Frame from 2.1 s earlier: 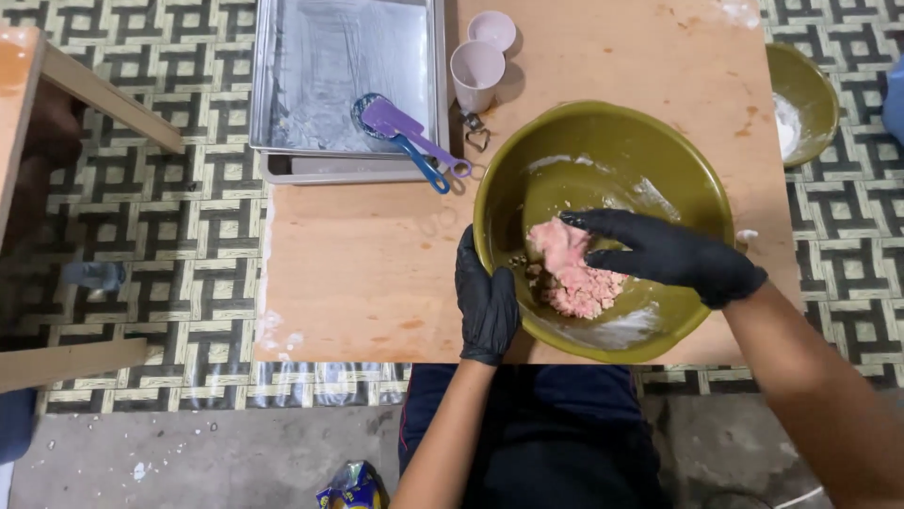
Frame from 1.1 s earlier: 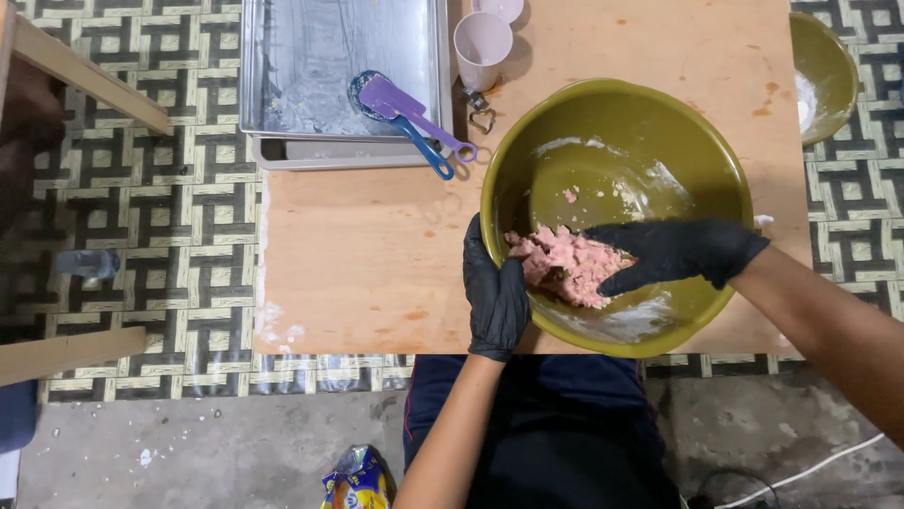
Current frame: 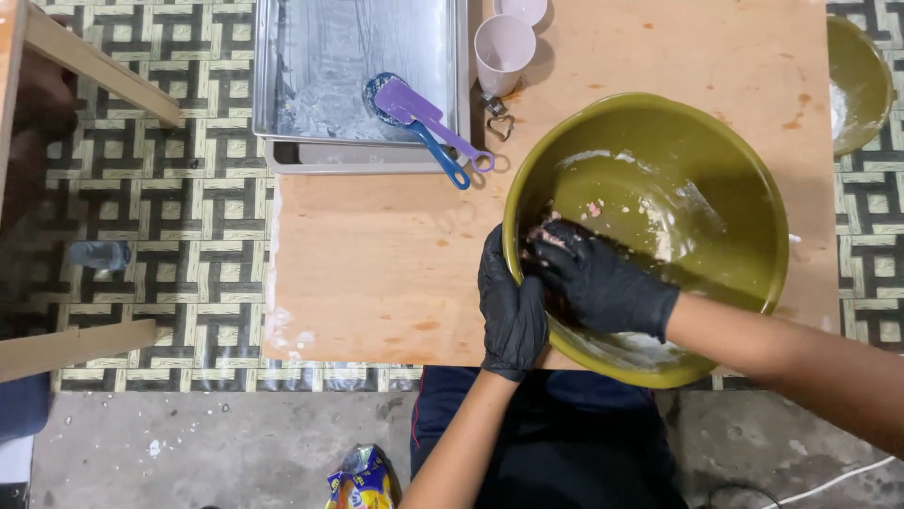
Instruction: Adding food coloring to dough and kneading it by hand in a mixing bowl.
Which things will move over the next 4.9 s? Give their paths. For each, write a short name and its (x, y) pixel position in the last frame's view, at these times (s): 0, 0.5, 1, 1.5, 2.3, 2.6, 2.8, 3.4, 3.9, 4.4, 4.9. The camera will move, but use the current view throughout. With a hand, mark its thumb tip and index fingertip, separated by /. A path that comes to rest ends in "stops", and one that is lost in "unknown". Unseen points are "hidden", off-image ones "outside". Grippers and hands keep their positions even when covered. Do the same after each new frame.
large olive-green mixing bowl: (646, 240) (650, 244) (650, 253) (655, 261) (655, 259) (654, 264) (653, 261) (652, 260) (646, 254) (654, 261) (656, 263)
pink dough: (559, 260) (559, 269) (574, 270) (568, 279) (569, 285) (575, 282) (577, 273) (568, 284) (581, 306) stops
left hand: (542, 265)/(501, 220) (543, 262)/(504, 218) (534, 272)/(506, 223) (539, 264)/(506, 218) (544, 268)/(508, 220) (540, 271)/(506, 223) (538, 274)/(506, 227) (531, 253)/(501, 231) (545, 250)/(501, 226) (540, 263)/(506, 222) (529, 281)/(508, 231)
right hand: (556, 313)/(528, 253) (538, 257)/(533, 224) (566, 195)/(566, 179) (553, 313)/(535, 268) (532, 260)/(545, 249) (558, 258)/(555, 213) (578, 207)/(598, 185) (544, 259)/(534, 230) (545, 271)/(547, 233) (543, 268)/(532, 247) (596, 321)/(568, 260)

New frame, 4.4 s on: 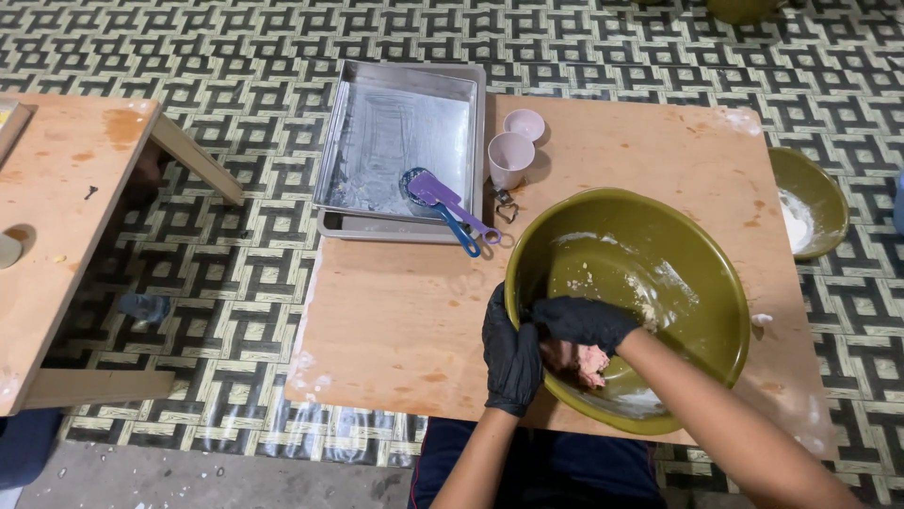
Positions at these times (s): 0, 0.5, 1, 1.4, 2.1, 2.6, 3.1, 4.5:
pink dough: (575, 355) (571, 344) (562, 343) (570, 326) (554, 325) (565, 341) (565, 334) (562, 316)
right hand: (541, 331)/(531, 313) (587, 378)/(560, 318) (551, 328)/(542, 310) (562, 325)/(559, 273) (541, 331)/(534, 299) (535, 316)/(537, 291) (557, 336)/(549, 306) (549, 341)/(558, 275)

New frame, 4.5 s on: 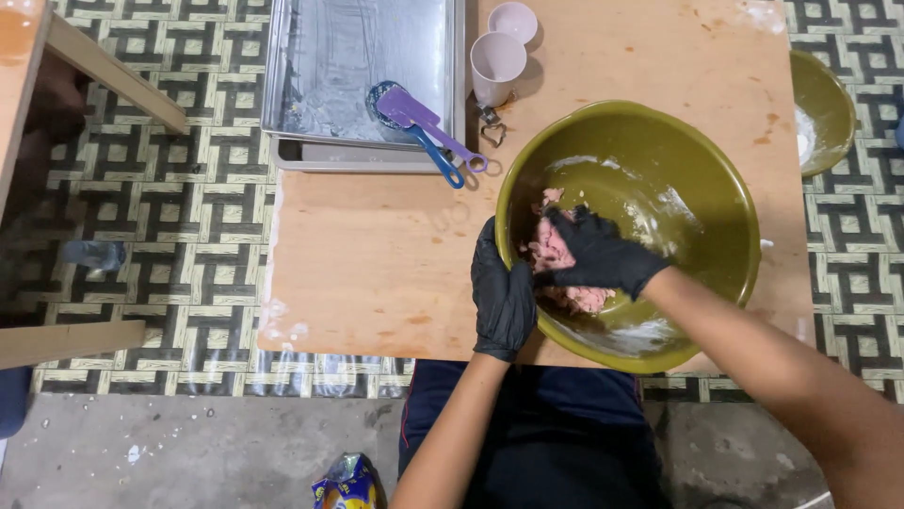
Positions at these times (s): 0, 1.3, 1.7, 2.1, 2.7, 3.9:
large olive-green mixing bowl: (627, 238) (624, 234) (622, 240) (618, 242) (617, 244) (608, 246)
pink dough: (561, 257) (543, 260) (551, 274) (552, 261) (546, 276) (538, 267)
left hand: (525, 252)/(495, 210) (524, 242)/(492, 213) (524, 239)/(498, 207) (556, 333)/(504, 289) (520, 277)/(491, 241) (539, 312)/(483, 269)
right hand: (543, 281)/(553, 208) (548, 300)/(537, 272) (522, 235)/(533, 238) (556, 196)/(560, 179) (555, 301)/(533, 258) (519, 252)/(522, 227)

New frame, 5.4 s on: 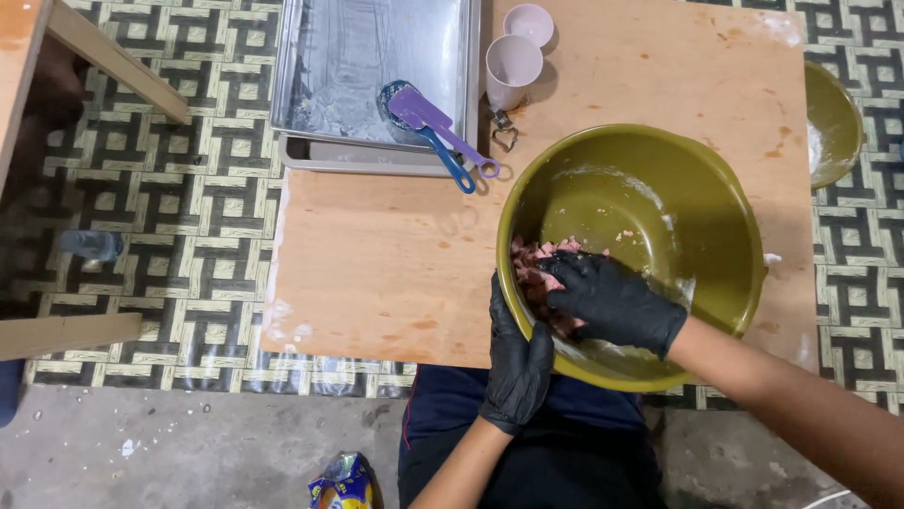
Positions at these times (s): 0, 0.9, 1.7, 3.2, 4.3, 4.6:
pink dough: (547, 283) (544, 272) (552, 288) (563, 261) (562, 276) (562, 276)
right hand: (568, 332)/(550, 296) (540, 293)/(531, 239) (563, 325)/(545, 291) (570, 217)/(576, 202) (641, 230)/(599, 212) (638, 257)/(613, 224)

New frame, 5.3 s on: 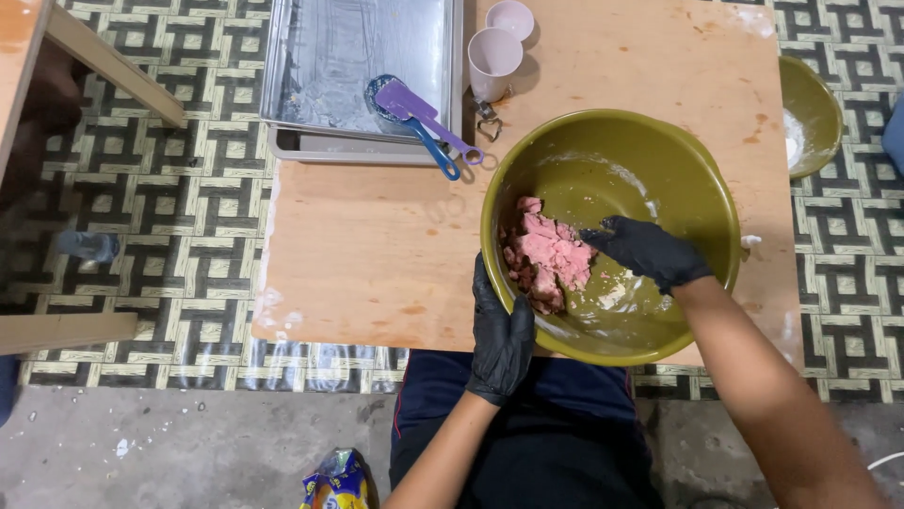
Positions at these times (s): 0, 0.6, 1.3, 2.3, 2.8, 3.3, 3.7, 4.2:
right hand: (573, 244)/(577, 227) (561, 245)/(562, 232) (519, 240)/(517, 224) (553, 240)/(548, 202) (528, 251)/(527, 231) (534, 239)/(527, 231) (522, 264)/(509, 237) (531, 224)/(532, 197)

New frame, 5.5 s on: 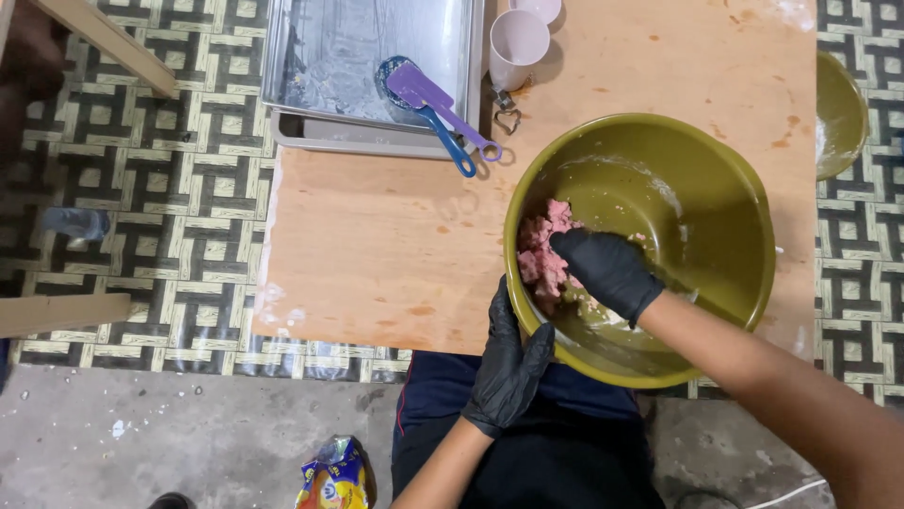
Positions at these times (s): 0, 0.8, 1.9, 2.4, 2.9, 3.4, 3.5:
left hand: (546, 323)/(506, 272) (547, 316)/(505, 268) (529, 324)/(523, 309) (533, 323)/(529, 313) (533, 321)/(529, 314) (533, 321)/(526, 307) (533, 321)/(526, 306)
right hand: (573, 259)/(565, 249) (546, 264)/(541, 254) (551, 228)/(557, 213) (555, 251)/(560, 227) (530, 276)/(529, 241) (540, 244)/(540, 215) (547, 252)/(547, 217)

